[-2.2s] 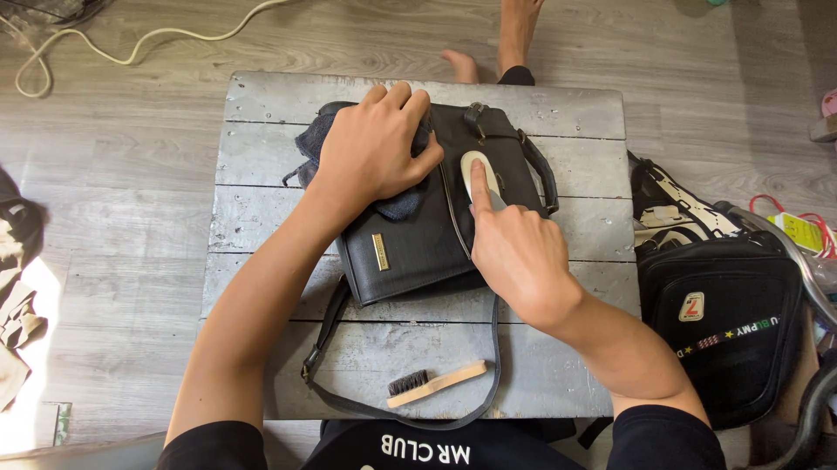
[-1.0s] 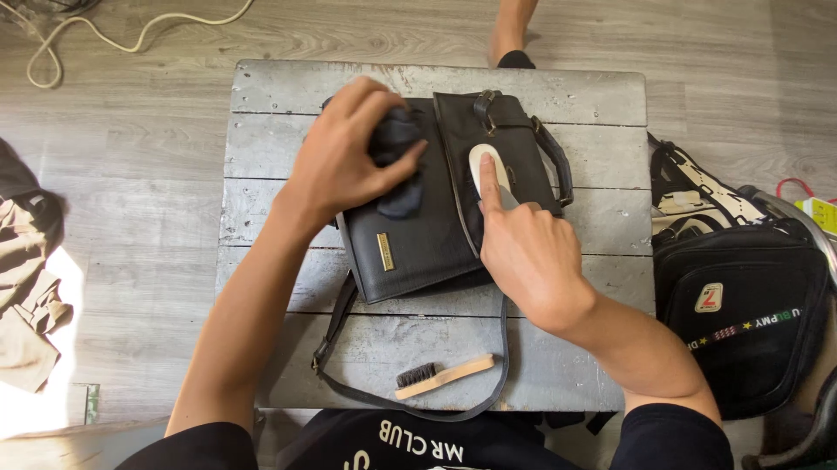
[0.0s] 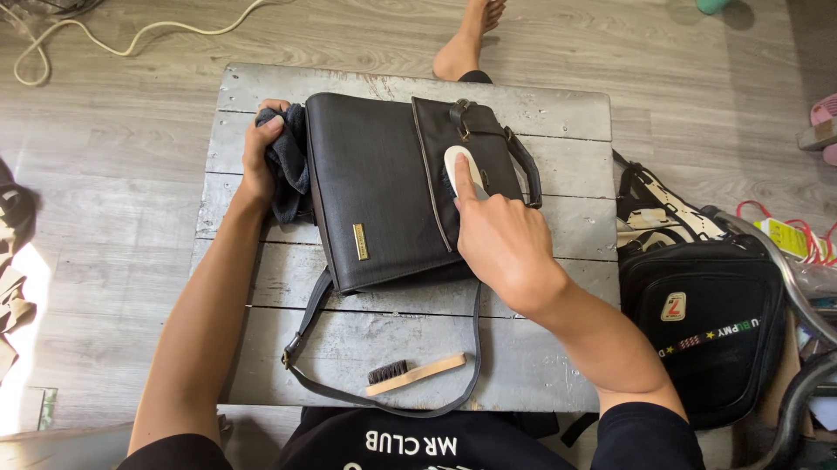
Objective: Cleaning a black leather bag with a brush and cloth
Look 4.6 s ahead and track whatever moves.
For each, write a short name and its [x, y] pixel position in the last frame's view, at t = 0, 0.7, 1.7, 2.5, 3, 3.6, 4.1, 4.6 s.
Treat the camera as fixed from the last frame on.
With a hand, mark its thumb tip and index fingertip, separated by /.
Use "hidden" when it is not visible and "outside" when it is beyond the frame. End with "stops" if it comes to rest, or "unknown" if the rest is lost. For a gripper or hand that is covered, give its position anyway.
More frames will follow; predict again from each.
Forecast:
black leather bag: [418, 189] [412, 185] [415, 182] [445, 194] stops
dark grey cloth: [288, 157] [286, 157] [285, 147] [315, 167] stops
white-handled brush: [466, 178] [463, 175] [454, 217] [414, 189] [414, 229] [430, 252] [437, 211] [456, 206]
left hand: [278, 125]/[291, 116] [273, 121]/[287, 120] [302, 150]/[287, 120] [344, 197]/[322, 127] [345, 193]/[325, 126] stops
right hand: [461, 206]/[462, 164] [467, 203]/[460, 156] [454, 246]/[447, 193] [417, 224]/[402, 168] [426, 266]/[401, 207] [441, 289]/[419, 228] [437, 248]/[429, 191] [462, 232]/[447, 182]

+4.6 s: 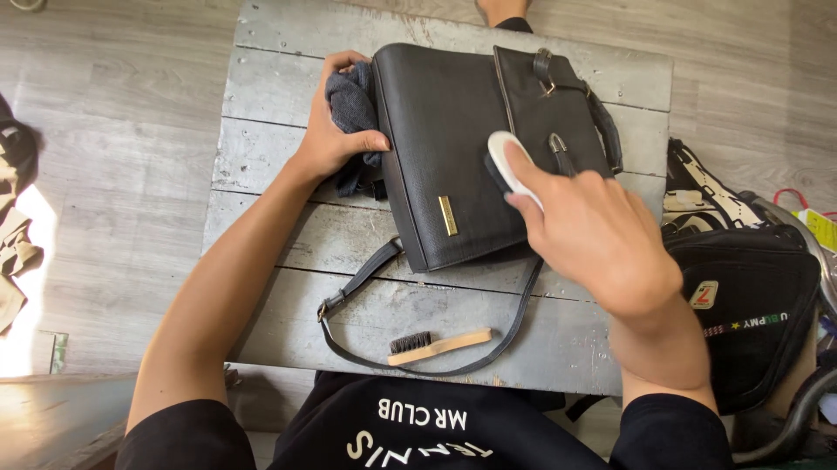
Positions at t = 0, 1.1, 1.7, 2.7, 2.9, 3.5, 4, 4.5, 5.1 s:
black leather bag: [487, 151] [489, 152] [492, 155] [493, 177] [505, 170] [505, 173] [510, 170] [511, 167] [518, 167]
dark grey cloth: [352, 107] [352, 111] [353, 109] [356, 135] [362, 143] [361, 141] [364, 137] [371, 119] [371, 117]
white-handled brush: [514, 170] [465, 230] [448, 207] [500, 120] [449, 156] [448, 126] [448, 157] [470, 202] [438, 106]
left hand: [387, 143]/[366, 65] [385, 149]/[365, 68] [387, 148]/[365, 66] [393, 177]/[372, 99] [400, 186]/[384, 120] [398, 173]/[383, 122] [399, 167]/[385, 115] [405, 145]/[391, 103] [404, 147]/[394, 98]
right hand: [518, 200]/[504, 141] [480, 280]/[453, 212] [457, 243]/[429, 188] [507, 151]/[490, 101] [471, 191]/[440, 140] [470, 154]/[444, 100] [451, 194]/[434, 138] [486, 234]/[465, 193] [451, 140]/[433, 97]

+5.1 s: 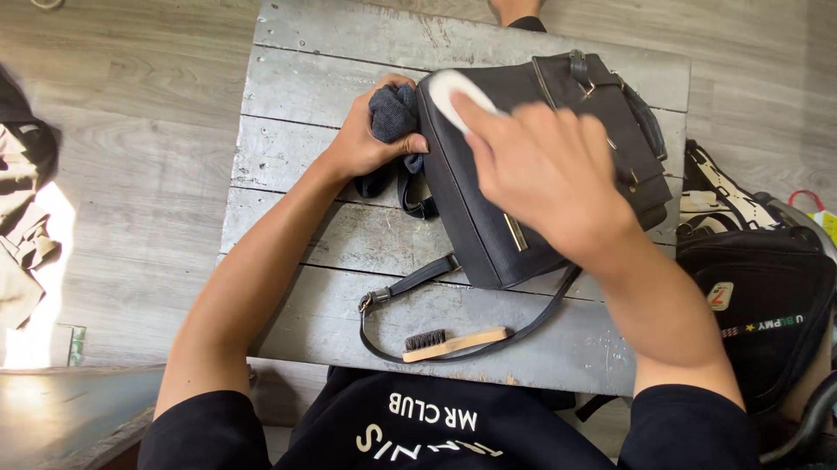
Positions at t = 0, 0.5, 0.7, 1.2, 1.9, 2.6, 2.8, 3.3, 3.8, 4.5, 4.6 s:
dark grey cloth: [394, 115] [393, 119] [392, 123] [392, 119] [395, 116] [395, 114] [394, 115] [390, 100] stops
white-handled brush: [464, 104] [466, 178] [421, 90] [455, 131] [495, 134] [574, 241] [555, 156] [554, 220] [547, 246] [525, 169] [528, 166]
left hand: [426, 145]/[416, 97] [426, 149]/[416, 100] [426, 146]/[420, 107] [429, 148]/[418, 98] [428, 147]/[417, 99] [428, 143]/[417, 96] [427, 142]/[414, 96] [425, 119]/[402, 76] stops
right hand: [477, 138]/[459, 96] [478, 208]/[454, 172] [419, 141]/[410, 79] [469, 165]/[450, 118] [503, 178]/[491, 121] [593, 287]/[563, 229] [555, 191]/[546, 138] [565, 255]/[542, 199] [551, 295]/[534, 212] [528, 199]/[520, 139] [542, 208]/[529, 151]

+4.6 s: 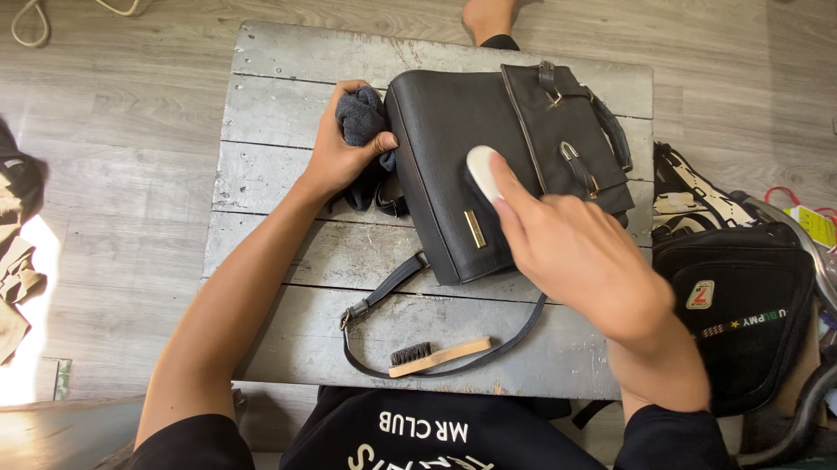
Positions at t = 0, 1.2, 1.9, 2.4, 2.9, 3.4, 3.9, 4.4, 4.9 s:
white-handled brush: [492, 179] [499, 199] [479, 147] [481, 149] [489, 186] [490, 206] [497, 236] [496, 244] [472, 256]
right hand: [507, 219]/[493, 164] [507, 229]/[490, 178] [470, 183]/[476, 122] [477, 181]/[479, 120] [479, 221]/[485, 161] [493, 246]/[485, 184] [498, 283]/[488, 210] [502, 290]/[483, 217] [484, 301]/[459, 233]

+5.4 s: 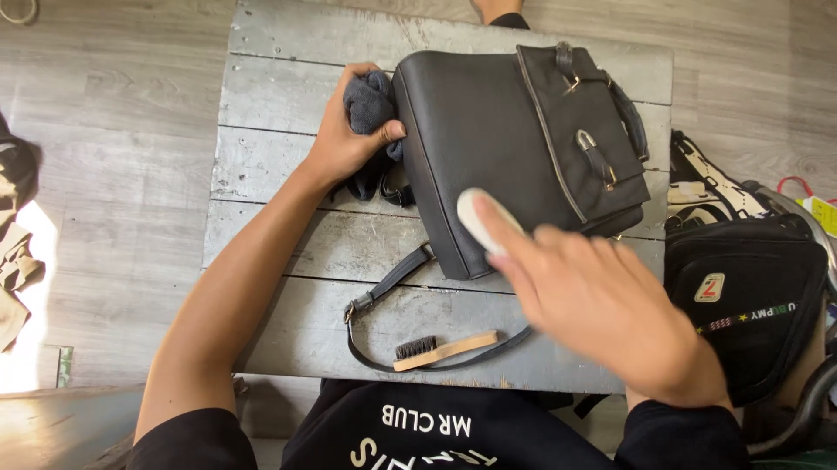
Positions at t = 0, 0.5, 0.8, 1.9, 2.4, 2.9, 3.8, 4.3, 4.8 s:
black leather bag: [517, 157] [516, 157] [516, 154] [515, 155] [515, 157] [514, 156] [517, 150] [507, 138] [503, 133]
dark grey cloth: [369, 104] [369, 104] [368, 104] [369, 105] [368, 107] [368, 106] [340, 108] [367, 123] [367, 118]
white-handled brush: [488, 223] [516, 213] [512, 163] [501, 251] [501, 254] [507, 239] [462, 248] [463, 189] [502, 196]
left hand: [406, 128]/[383, 79] [404, 127]/[384, 78] [404, 127]/[380, 79] [403, 127]/[382, 80] [405, 128]/[384, 81] [405, 129]/[384, 81] [347, 105]/[350, 84] [395, 143]/[384, 101] [398, 143]/[381, 94]
right hand: [497, 260]/[473, 188] [522, 244]/[507, 176] [511, 198]/[503, 128] [514, 298]/[488, 226] [515, 295]/[484, 226] [524, 270]/[482, 210] [506, 258]/[505, 236] [466, 222]/[496, 201] [505, 220]/[537, 214]

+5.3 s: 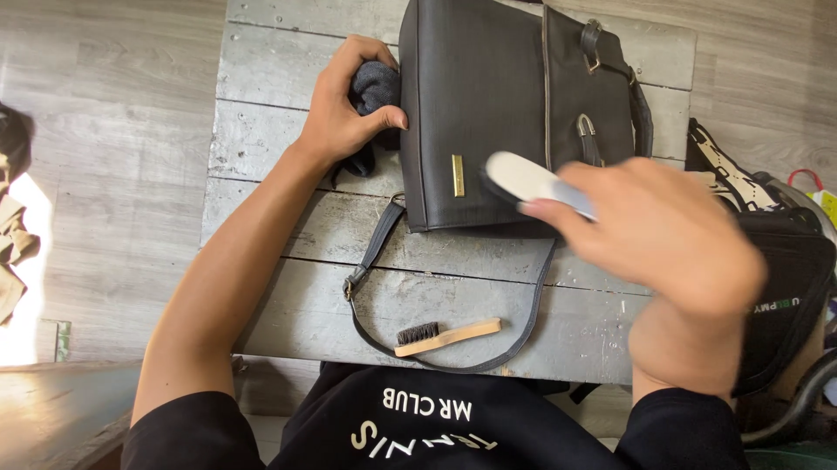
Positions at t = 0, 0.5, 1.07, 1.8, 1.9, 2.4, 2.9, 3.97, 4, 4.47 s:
black leather bag: [517, 117] [516, 118] [519, 116] [518, 115] [519, 116] [521, 124] [517, 124] [515, 118] [516, 118] [531, 134]
dark grey cloth: [374, 91] [376, 92] [378, 90] [380, 93] [381, 93] [433, 50] [426, 53] [399, 32] [400, 34] [503, 92]
white-handled brush: [536, 185] [516, 214] [470, 204] [529, 114] [515, 132] [563, 124] [535, 48] [479, 64] [469, 95] [605, 58]
left hand: [408, 123]/[388, 70] [410, 122]/[393, 69] [409, 120]/[394, 70] [410, 121]/[391, 71] [410, 125]/[391, 74] [473, 44]/[460, 32] [460, 50]/[463, 32] [432, 14]/[419, 18] [432, 15]/[420, 21] [520, 123]/[520, 82]
right hand: [532, 206]/[578, 208] [517, 240]/[555, 227] [464, 236]/[516, 214] [516, 133]/[563, 153] [508, 161]/[542, 165] [566, 163]/[572, 99] [541, 73]/[543, 20] [488, 111]/[481, 59] [484, 140]/[469, 77] [592, 91]/[614, 40]

